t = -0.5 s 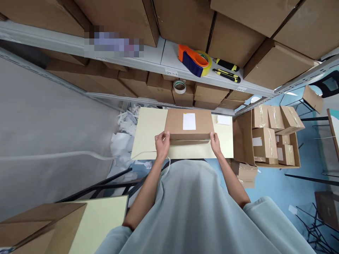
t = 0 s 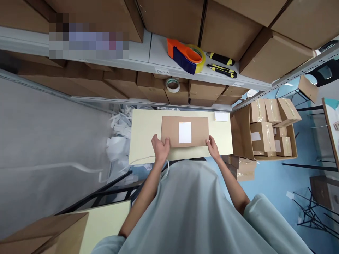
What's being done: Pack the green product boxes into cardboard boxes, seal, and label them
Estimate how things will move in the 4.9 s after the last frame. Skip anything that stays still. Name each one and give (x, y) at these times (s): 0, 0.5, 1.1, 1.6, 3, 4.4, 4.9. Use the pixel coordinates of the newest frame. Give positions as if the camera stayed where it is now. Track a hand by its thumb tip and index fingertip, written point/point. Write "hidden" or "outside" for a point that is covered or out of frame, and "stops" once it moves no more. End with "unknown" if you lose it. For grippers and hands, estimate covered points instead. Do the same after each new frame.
white label sticker: (221, 116) (221, 116) (221, 116) (221, 116) (230, 119) (180, 141) (182, 127)
left hand: (167, 138)/(159, 134) (212, 124)/(210, 115) (218, 129)/(215, 123) (218, 129)/(216, 124) (223, 122)/(225, 116) (170, 136)/(169, 138) (170, 144)/(173, 143)
right hand: (207, 139)/(207, 135) (221, 123)/(221, 119) (216, 121)/(212, 120) (215, 121)/(212, 121) (235, 122)/(234, 123) (182, 138)/(186, 139) (186, 127)/(189, 130)

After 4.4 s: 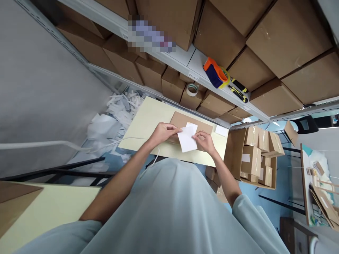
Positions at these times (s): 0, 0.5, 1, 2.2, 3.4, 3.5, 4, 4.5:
white label sticker: (187, 139) (193, 127) (191, 129) (186, 136) (180, 129) (182, 127) (188, 128) (193, 132)
white label backing paper: hidden hidden hidden hidden (60, 73) (50, 82) hidden hidden
left hand: (183, 130)/(179, 132) (182, 137)/(181, 138) (181, 137)/(181, 138) (183, 138)/(183, 139) (104, 73)/(91, 72) (110, 79)/(97, 75) (181, 126)/(179, 130) (191, 133)/(185, 135)
right hand: (192, 136)/(194, 139) (198, 128)/(198, 131) (193, 132)/(196, 130) (189, 136)/(187, 138) (189, 132)/(189, 135) (190, 131)/(191, 134) (181, 143)/(178, 143) (201, 140)/(199, 140)

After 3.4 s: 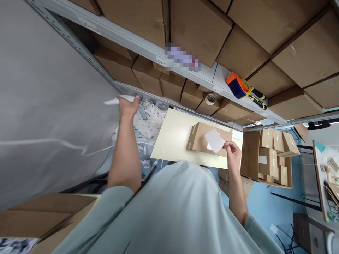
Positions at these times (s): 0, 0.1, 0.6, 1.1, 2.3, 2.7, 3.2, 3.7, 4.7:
white label sticker: (215, 140) (216, 138) (221, 138) (222, 141) (216, 152) (218, 144) (214, 140) (211, 140) (195, 126)
white label backing paper: (118, 100) (111, 109) hidden hidden hidden hidden hidden hidden hidden
left hand: (146, 94)/(138, 95) (150, 99)/(142, 97) (220, 139)/(214, 141) (225, 143)/(218, 144) (228, 148)/(222, 142) (220, 146)/(215, 146) (214, 141)/(209, 139) (208, 141)/(206, 140) (207, 143)/(205, 133)
right hand: (225, 143)/(223, 145) (226, 142)/(225, 144) (217, 153)/(214, 153) (233, 148)/(229, 148) (226, 158)/(224, 157) (232, 146)/(229, 148) (222, 138)/(221, 142) (217, 139)/(217, 142) (219, 144)/(223, 135)

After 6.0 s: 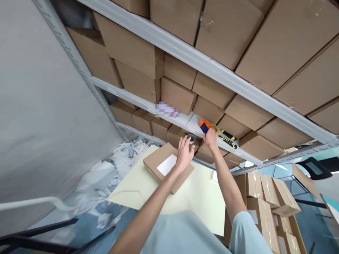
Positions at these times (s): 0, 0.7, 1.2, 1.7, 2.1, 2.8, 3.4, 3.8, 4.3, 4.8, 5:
orange and blue tape dispenser: (207, 127) (202, 148) (197, 169) (194, 179) (192, 185) (196, 194) (194, 213) (203, 207) (198, 192) stops
left hand: (192, 145)/(191, 137) (188, 166)/(189, 161) (193, 181)/(193, 177) (187, 191)/(189, 187) (183, 178)/(186, 173) (185, 192)/(185, 195) (183, 209)/(183, 212) (165, 213)/(165, 215) (160, 201)/(161, 199) (165, 186)/(159, 184) (171, 183)/(167, 183)
right hand: (205, 133)/(208, 129) (201, 152)/(200, 151) (195, 179)/(193, 175) (190, 184)/(186, 182) (186, 197)/(188, 191) (194, 211)/(197, 207) (194, 228)/(200, 223) (204, 219)/(209, 213) (198, 201)/(201, 194) stops

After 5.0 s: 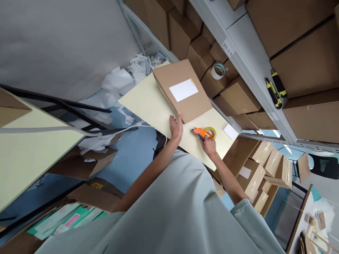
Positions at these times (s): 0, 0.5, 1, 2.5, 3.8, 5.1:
flat cardboard box: (182, 90) (181, 91) (182, 94) (181, 103) (183, 102) (182, 121)
orange and blue tape dispenser: (203, 133) (197, 136) (212, 145) (184, 140) (208, 123) (216, 154)
left hand: (179, 113)/(175, 112) (184, 111)/(168, 103) (186, 113)/(168, 106) (173, 101)/(161, 89) (176, 96)/(170, 83) (208, 121)/(211, 107)
right hand: (200, 139)/(204, 138) (195, 142)/(197, 140) (209, 151)/(211, 148) (182, 147)/(187, 144) (205, 129)/(209, 125) (213, 161)/(215, 155)

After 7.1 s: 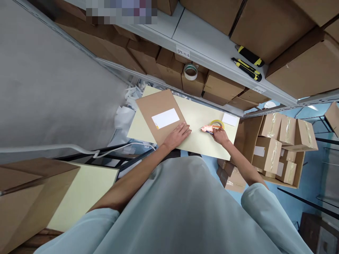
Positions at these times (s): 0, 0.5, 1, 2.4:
flat cardboard box: (163, 118) (158, 118) (156, 122) (155, 131)
orange and blue tape dispenser: (212, 128) (191, 128) (184, 138) (207, 103)
left hand: (187, 135)/(191, 132) (176, 106)/(172, 96) (183, 115)/(185, 108) (184, 110)/(184, 101)
right hand: (212, 134)/(214, 130) (194, 133)/(193, 131) (187, 142)/(185, 140) (201, 107)/(208, 106)

